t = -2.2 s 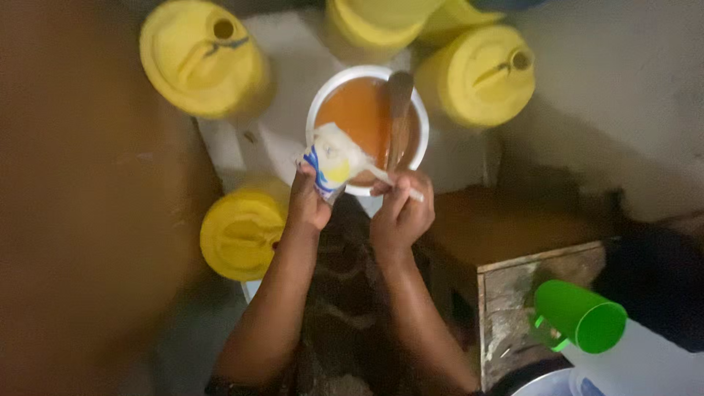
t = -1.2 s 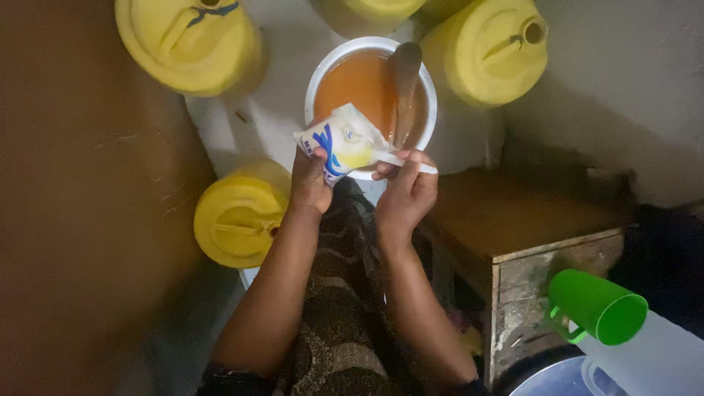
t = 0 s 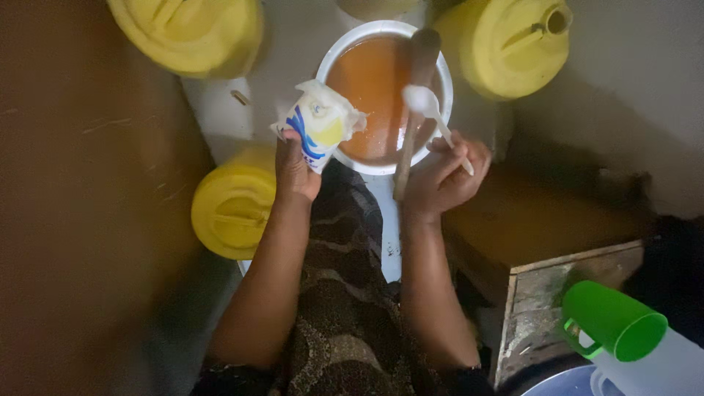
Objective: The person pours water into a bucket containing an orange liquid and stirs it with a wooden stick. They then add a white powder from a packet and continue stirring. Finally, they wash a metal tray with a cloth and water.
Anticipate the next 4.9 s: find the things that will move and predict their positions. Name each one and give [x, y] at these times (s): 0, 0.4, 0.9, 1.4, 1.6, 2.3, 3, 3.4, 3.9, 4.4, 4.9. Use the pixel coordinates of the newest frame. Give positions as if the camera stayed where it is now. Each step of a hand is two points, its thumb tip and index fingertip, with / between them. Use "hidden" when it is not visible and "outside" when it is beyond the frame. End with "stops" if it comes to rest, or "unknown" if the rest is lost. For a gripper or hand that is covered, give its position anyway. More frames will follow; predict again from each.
white, blue and yellow powder packet: [319, 124] [311, 131] [327, 135] [343, 138] [338, 136] [331, 135] [397, 275] outside outside outside hidden
white plastic spoon: [440, 125] [427, 154] [393, 160] [397, 159] [411, 160] [441, 169] [472, 362] outside outside outside hidden
left hand: [286, 138]/[303, 105] [278, 140]/[297, 113] [296, 146]/[312, 118] [317, 145]/[325, 114] [310, 143]/[321, 113] [298, 141]/[317, 119] [366, 280]/[386, 243] outside outside [408, 391]/[414, 376] [405, 373]/[395, 346]
right hand: [463, 147]/[449, 145] [435, 172]/[432, 174] [412, 164]/[400, 163] [424, 157]/[413, 155] [443, 164]/[429, 161] [480, 188]/[468, 184] [476, 357]/[463, 348] outside outside outside outside

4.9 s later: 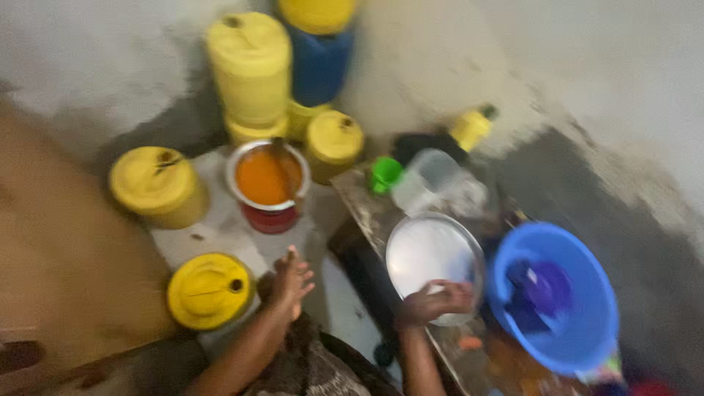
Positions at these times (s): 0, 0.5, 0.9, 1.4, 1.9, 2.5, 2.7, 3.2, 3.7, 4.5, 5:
wooden cooking spoon: [288, 176] [288, 176] [288, 186] [277, 186] [257, 197] [275, 188] [272, 205] [254, 204] [280, 193] [263, 211] [271, 187]
left hand: [290, 255]/[293, 261] [231, 213]/[232, 221] [234, 200]/[235, 212] [228, 194]/[230, 203] [234, 181]/[244, 192] [236, 184]/[237, 198] [234, 186]/[243, 200] [232, 183]/[240, 199] [241, 191]/[244, 204] [247, 190]/[245, 205] [245, 190]/[240, 204]
right hand: [431, 284]/[460, 291] [282, 217]/[294, 206] [284, 218]/[297, 208] [281, 211]/[286, 210] [264, 206]/[265, 201] [270, 204]/[266, 189] [266, 214]/[274, 213] [257, 210]/[251, 202] [274, 212]/[270, 184] [265, 217]/[264, 210] [267, 207]/[265, 180]

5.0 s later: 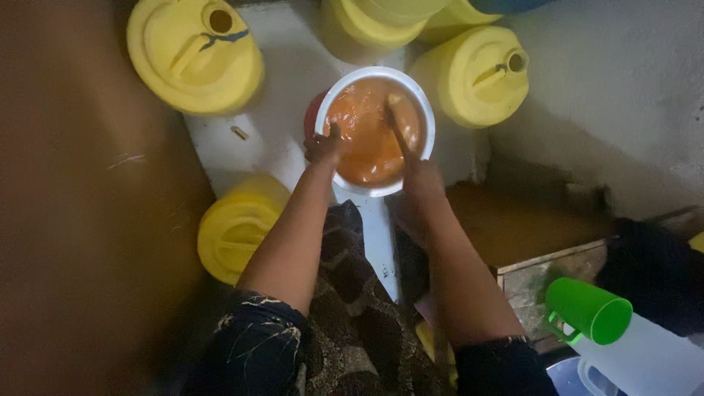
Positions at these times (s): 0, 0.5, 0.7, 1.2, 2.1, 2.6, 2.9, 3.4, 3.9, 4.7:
wooden cooking spoon: [403, 145] [383, 193] [358, 174] [411, 120] [363, 154] [393, 157] [370, 162] [394, 157] [361, 175] [369, 168]
left hand: [336, 121]/[315, 136] [328, 100]/[323, 100] [328, 101]/[318, 122] [333, 103]/[317, 125] [344, 109]/[319, 124] [339, 111]/[309, 127] [341, 111]/[309, 124] [338, 120]/[305, 128] [324, 153]/[309, 156] [314, 148]/[290, 151]
right hand: [398, 186]/[403, 135] [389, 202]/[387, 209] [373, 203]/[364, 183] [422, 135]/[418, 118] [379, 173]/[364, 147] [396, 180]/[392, 158] [376, 180]/[374, 165] [390, 193]/[398, 149] [369, 189]/[366, 195] [367, 226]/[379, 206]

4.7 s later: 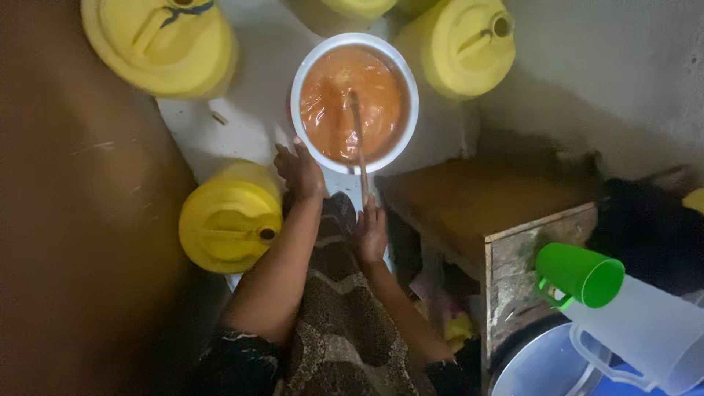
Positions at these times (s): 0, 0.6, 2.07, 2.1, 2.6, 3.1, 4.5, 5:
wooden cooking spoon: [361, 153] [366, 169] [358, 152] stops
round metal tray: [550, 366] [550, 366] [550, 366] [550, 366] [556, 356] outside outside outside
left hand: [299, 138]/[276, 144] [308, 143]/[299, 145] outside outside outside outside outside outside
right hand: [362, 213]/[372, 192] [367, 223]/[378, 206] outside outside outside outside outside outside

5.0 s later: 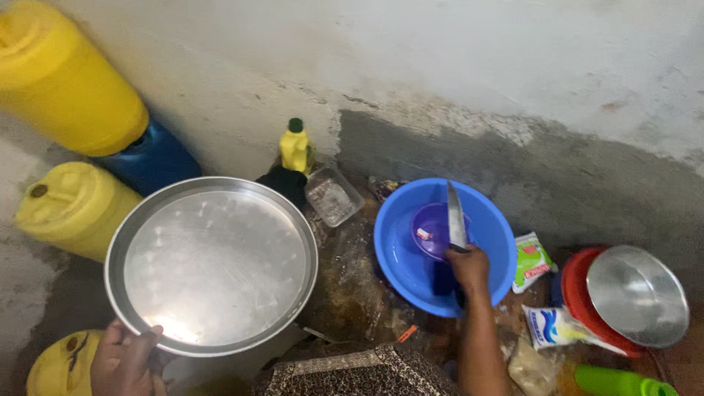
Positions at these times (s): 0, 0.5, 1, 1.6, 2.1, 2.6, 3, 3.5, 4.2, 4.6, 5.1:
round metal tray: [211, 266] [176, 256] [140, 267] [154, 280] [234, 244] [358, 254] [375, 261] [401, 272] stops
kitchen knife with black handle: [458, 242] [342, 197] [325, 180] [312, 224] [339, 237] stops
small purple bowl: [439, 230] [330, 195] [329, 188] [351, 192] stops
dark blue cloth: [448, 277] [448, 277] [448, 277] [448, 277] [448, 277] [448, 277] [430, 276] [412, 281] [424, 268] [400, 269] [405, 265]
clear plastic jug: [271, 230] [271, 230] [271, 230] [271, 230] [271, 230] [271, 230] [271, 230] [271, 230] [299, 236] [362, 285] [381, 271]
blue plastic basin: [444, 247] [444, 247] [444, 247] [444, 247] [444, 247] [420, 270] [415, 263] [413, 269] stops
left hand: [156, 335]/[148, 314] [119, 325]/[111, 300] [87, 341]/[76, 325] [99, 342]/[89, 324] [173, 296]/[169, 274] [311, 264]/[308, 250] [343, 272]/[337, 256] [285, 258]/[256, 253] [282, 249]/[277, 248] [371, 261]/[354, 262] [385, 253]/[370, 252]
right hand: [447, 252]/[455, 253] [337, 210]/[349, 203] [322, 192]/[336, 175] [317, 243]/[329, 221] [358, 246]/[371, 230] [399, 294]/[407, 288] [431, 277]/[436, 269] [407, 283]/[424, 272] [438, 258]/[421, 252] [414, 258]/[395, 251] [419, 259]/[403, 251]

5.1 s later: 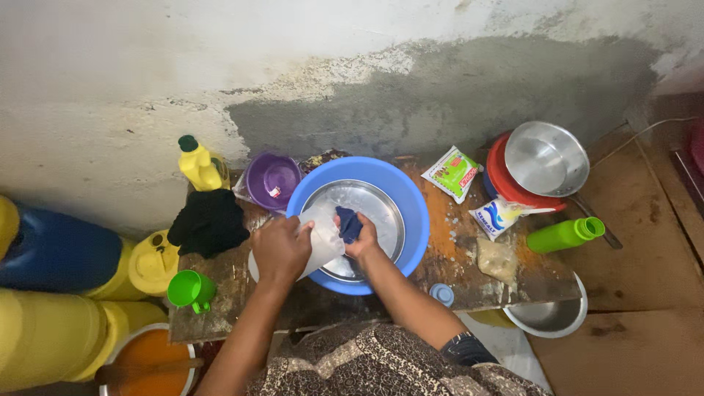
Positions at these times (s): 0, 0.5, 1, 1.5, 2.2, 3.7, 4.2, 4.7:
round metal tray: [354, 230] [354, 230] [354, 230] [354, 230] [333, 228] [326, 205] [306, 213] [329, 223]
dark blue cloth: [349, 224] [340, 225] [353, 206] [354, 203] [356, 214] [345, 238] [351, 217] [299, 233]
clear plastic jug: [313, 242] [303, 238] [243, 258] [232, 268] stops
left hand: [312, 224]/[298, 229] [315, 228]/[300, 230] [218, 275]/[234, 285] [214, 300]/[211, 301] [314, 266]/[294, 257] [286, 223]/[272, 206] [289, 219]/[265, 197] [286, 223]/[273, 205]
right hand: [359, 214]/[341, 213] [349, 215]/[335, 213] [356, 197]/[365, 197] [363, 206]/[365, 194] [357, 204]/[366, 203] [358, 241]/[350, 237] [343, 230]/[351, 212] [301, 227]/[295, 218]

